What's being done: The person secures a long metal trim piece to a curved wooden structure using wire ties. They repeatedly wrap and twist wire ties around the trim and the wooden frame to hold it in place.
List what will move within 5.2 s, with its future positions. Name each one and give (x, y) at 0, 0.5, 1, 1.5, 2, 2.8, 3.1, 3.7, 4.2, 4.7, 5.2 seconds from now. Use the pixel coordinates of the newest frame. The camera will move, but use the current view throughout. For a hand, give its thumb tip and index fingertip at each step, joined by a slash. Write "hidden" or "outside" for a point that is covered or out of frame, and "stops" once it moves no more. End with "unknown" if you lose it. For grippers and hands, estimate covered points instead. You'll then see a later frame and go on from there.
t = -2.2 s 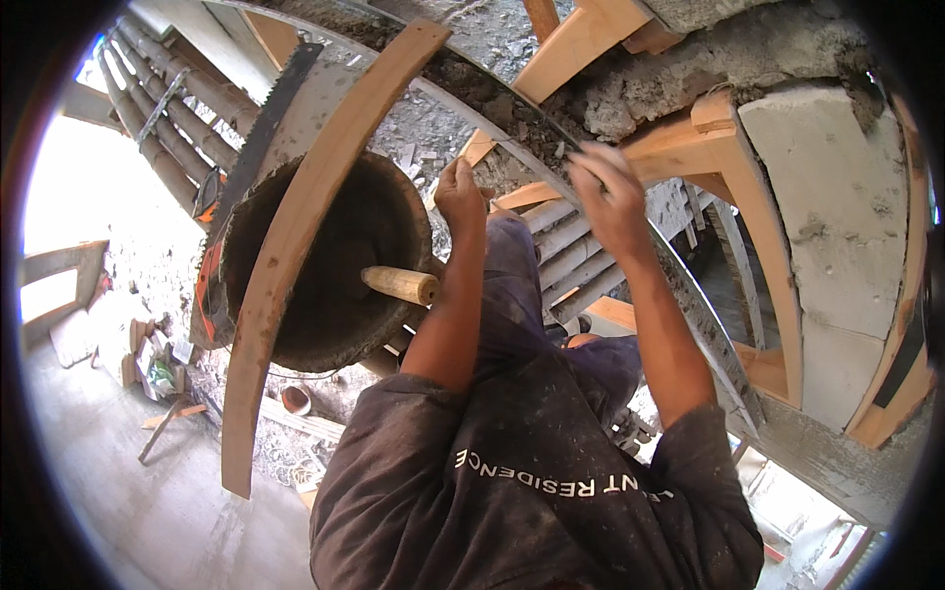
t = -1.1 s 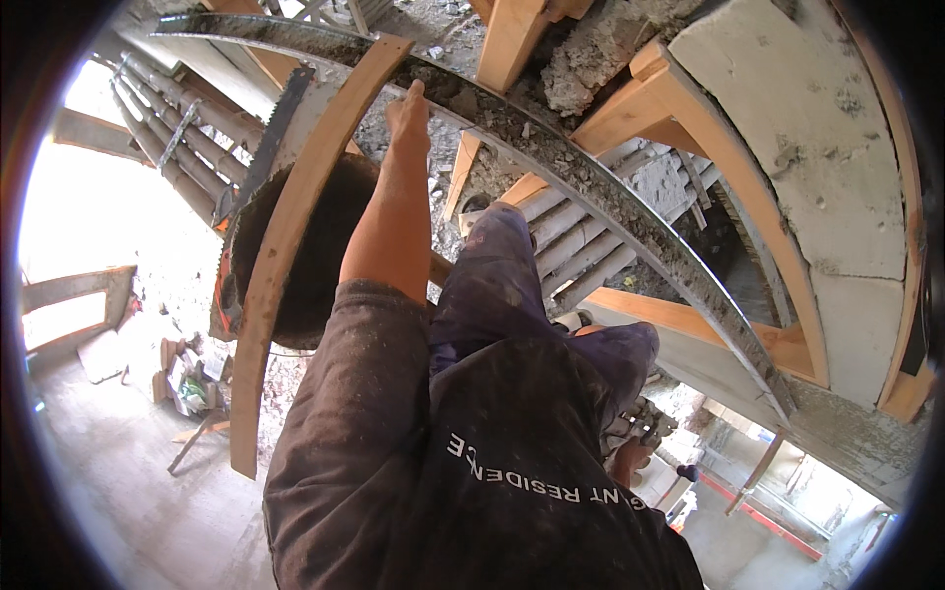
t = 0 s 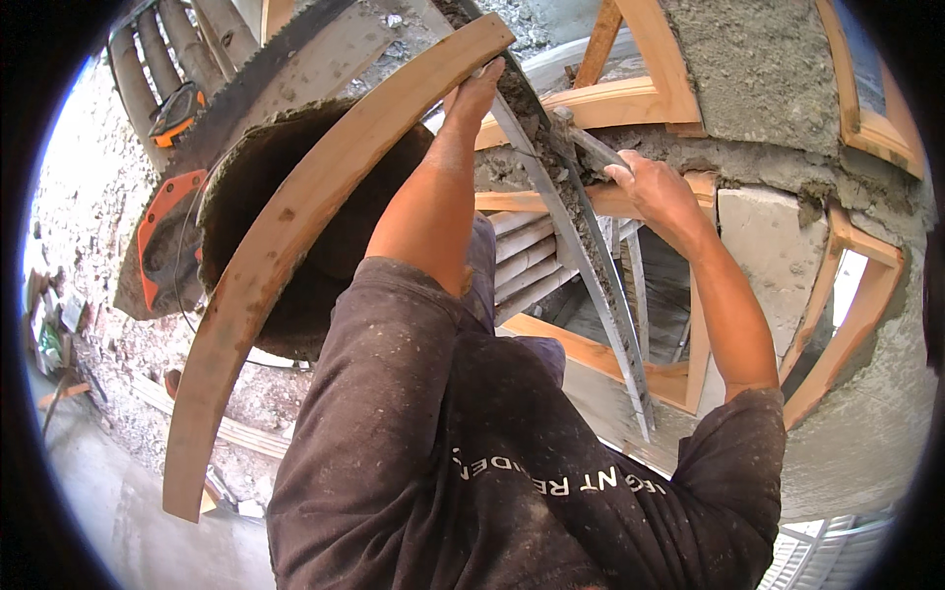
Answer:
long metal trim channel: (543, 155) (546, 156) (540, 150) (541, 162) (545, 177) (577, 227) (577, 227) (577, 227) (550, 194) (548, 208) (567, 242)
metal-handled hatchet hammer: (594, 147) (587, 131) (649, 45) (652, 170) (624, 374) hidden hidden hidden hidden hidden (522, 442)
left hand: (505, 61)/(478, 52) (456, 26)/(455, 27) (464, 37)/(458, 49) (487, 37)/(460, 48) (513, 95)/(467, 98) (560, 179)/(551, 171) (573, 113)/(572, 103) (527, 162)/(483, 151) (519, 165)/(509, 159) (503, 151)/(490, 146) (520, 133)/(501, 131)
right hand: (617, 169)/(627, 164) (627, 174)/(645, 163) (671, 90)/(690, 99) (684, 215)/(699, 214) (615, 394)/(614, 408) (512, 446)/(510, 456) (512, 449)/(511, 457) (516, 436)/(521, 443) (519, 426)/(526, 434) (502, 437)/(512, 441) (508, 445)/(504, 446)

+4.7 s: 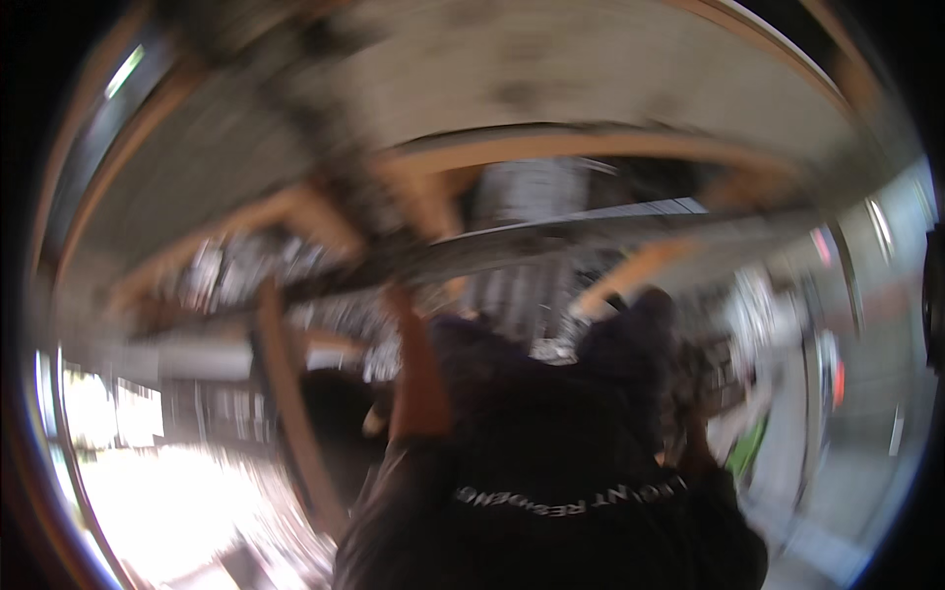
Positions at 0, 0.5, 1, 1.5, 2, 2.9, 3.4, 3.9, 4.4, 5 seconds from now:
long metal trim channel: (458, 254) (503, 243) (516, 242) (617, 234) (623, 223) (673, 225) stops
left hand: (396, 273)/(397, 273) (374, 266)/(382, 267) (391, 285)/(380, 290) (526, 276)/(499, 246) (501, 289)/(471, 260) (583, 270)/(588, 232) (577, 258)/(580, 230) (562, 257)/(577, 212) (562, 257)/(581, 212) (570, 257)/(584, 211)
right hand: (679, 395)/(698, 386) (686, 400)/(688, 401) (684, 403)/(689, 401) (754, 315)/(745, 320) (753, 237)/(747, 239) (767, 233)/(760, 241) (759, 238)/(752, 242) (757, 238)/(753, 243) (757, 242)/(749, 248) (769, 244)/(753, 249)

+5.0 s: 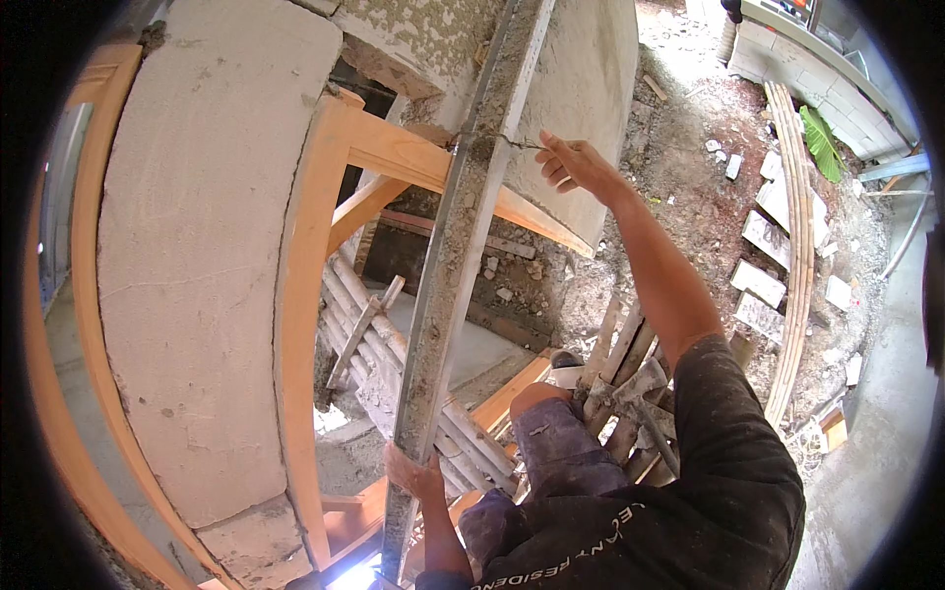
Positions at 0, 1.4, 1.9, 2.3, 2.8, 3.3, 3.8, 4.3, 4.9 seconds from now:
long metal trim channel: (436, 339) (445, 333) (460, 329) (464, 320) (465, 321) (469, 363) (483, 357) (511, 310) (511, 312)
twisted wire tie: (517, 143) (514, 164) stops
left hand: (432, 454)/(389, 444) (448, 439)/(400, 429) (462, 432)/(426, 413) (466, 428)/(433, 402) (477, 394)/(433, 371) (496, 382)/(448, 381) (476, 455)/(466, 448) (421, 550)/(436, 549) (424, 566)/(433, 566)
right hand: (542, 137)/(545, 167) (481, 215)/(487, 199) (492, 227)/(498, 217) (485, 233)/(499, 218) (487, 233)/(501, 219) (502, 187)/(511, 179) (509, 164)/(514, 156) (540, 117)/(536, 101) (568, 160)/(561, 137)

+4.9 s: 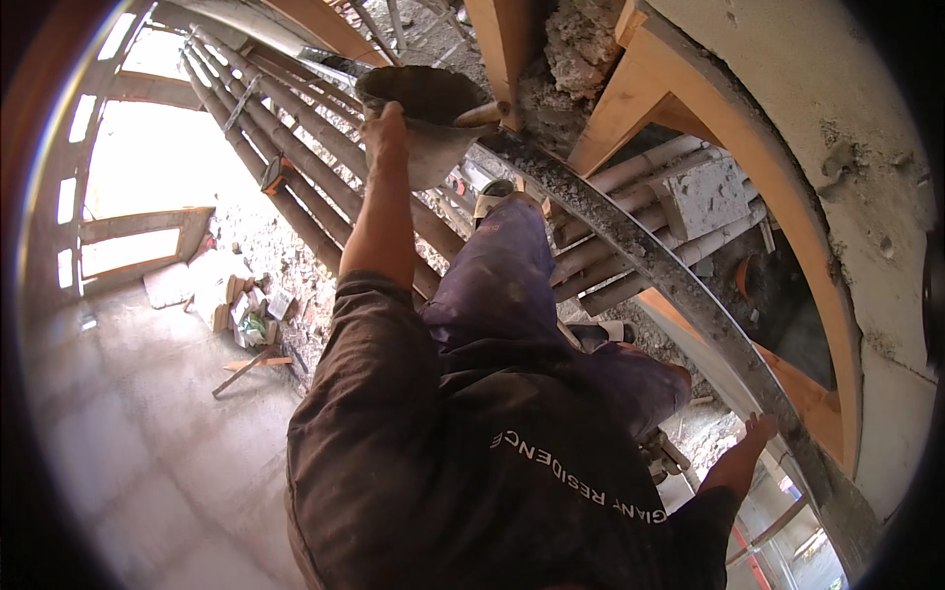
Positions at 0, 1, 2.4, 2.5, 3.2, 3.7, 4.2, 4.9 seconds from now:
long metal trim channel: (664, 273) (663, 268) (748, 347) stops
metal-handled hatchet hammer: hidden hidden (655, 481) (675, 485) (804, 462) (814, 463) (812, 458) (808, 456)
black mortar bucket: (424, 125) (298, 195) hidden hidden hidden hidden hidden hidden
left hand: (394, 107)/(387, 118) (269, 274)/(262, 276) (712, 347)/(750, 314) (711, 345)/(749, 312) (710, 334)/(748, 311) stops
right hand: (749, 419)/(760, 422) (741, 395)/(763, 395) (628, 499)/(625, 495) (647, 504)/(642, 498) (791, 466)/(789, 459) (796, 469)/(803, 459) (795, 465)/(801, 456) (795, 461)/(799, 452)

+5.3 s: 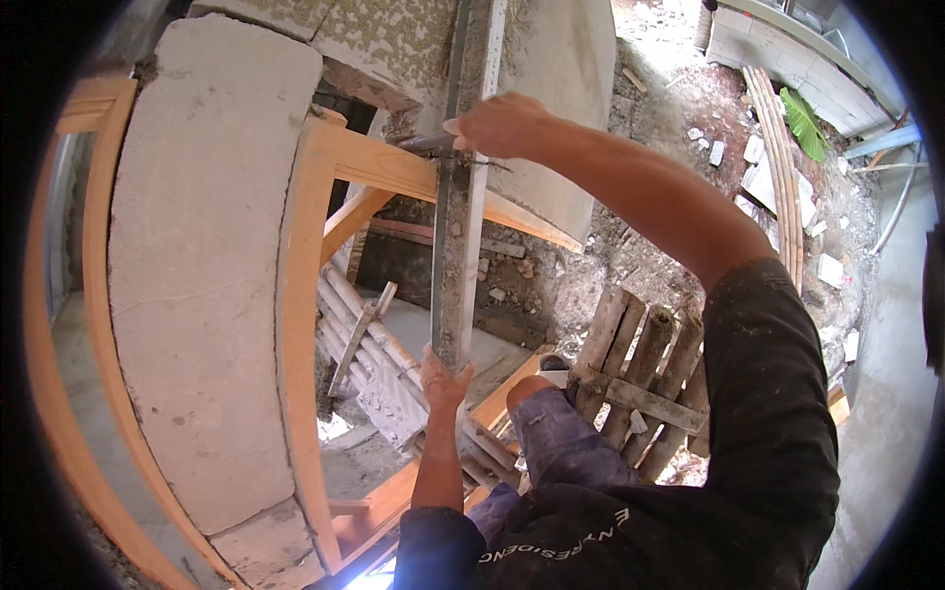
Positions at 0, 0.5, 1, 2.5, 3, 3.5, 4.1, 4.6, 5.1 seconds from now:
long metal trim channel: (453, 288) (456, 287) (458, 283) (455, 296) (459, 290) (461, 280) (463, 286) (465, 284) (481, 293)
metal-handled hatchet hammer: (436, 143) (432, 143) (494, 139) (675, 381) (675, 381) (675, 381) (675, 381) hidden hidden
left hand: (473, 365)/(425, 345) (471, 365)/(426, 347) (473, 369)/(431, 345) (446, 363)/(439, 365) (444, 375)/(441, 377) (445, 383)/(445, 391) (445, 384)/(444, 390) (448, 385)/(447, 393) (453, 376)/(453, 377)
right hand: (461, 147)/(464, 136) (455, 147)/(463, 136) (559, 173)/(570, 177) (451, 221)/(484, 203) (483, 204)/(480, 197) (469, 171)/(468, 166) (460, 184)/(454, 167) (466, 182)/(462, 167) (478, 177)/(475, 161)

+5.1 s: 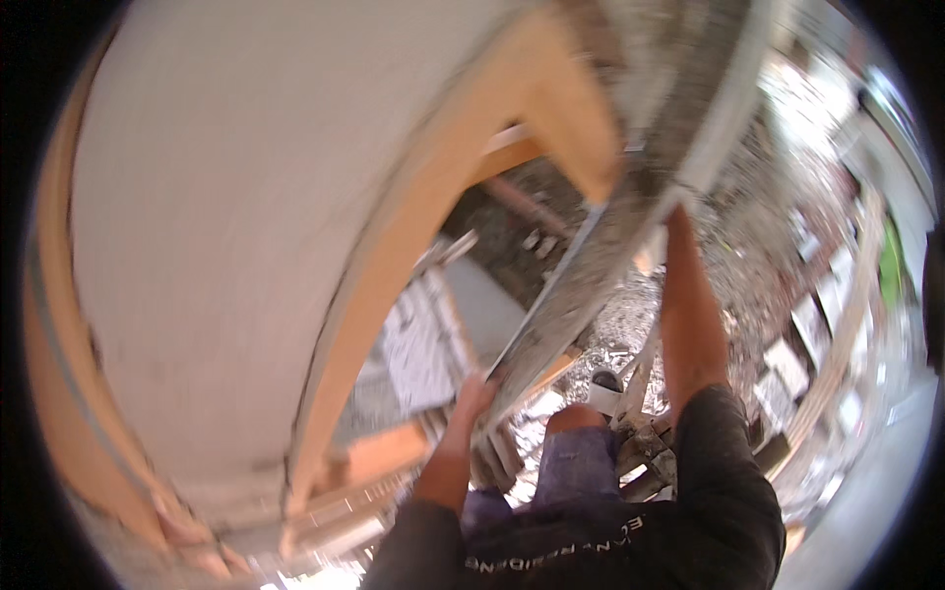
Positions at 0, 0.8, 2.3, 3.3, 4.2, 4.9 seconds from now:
long metal trim channel: (576, 295) (545, 345) (573, 269) (572, 274) stops
right hand: (627, 171)/(628, 152) (609, 162)/(606, 148) (625, 160)/(619, 143) (625, 176)/(627, 162) (647, 166)/(643, 157) (657, 161)/(645, 152)

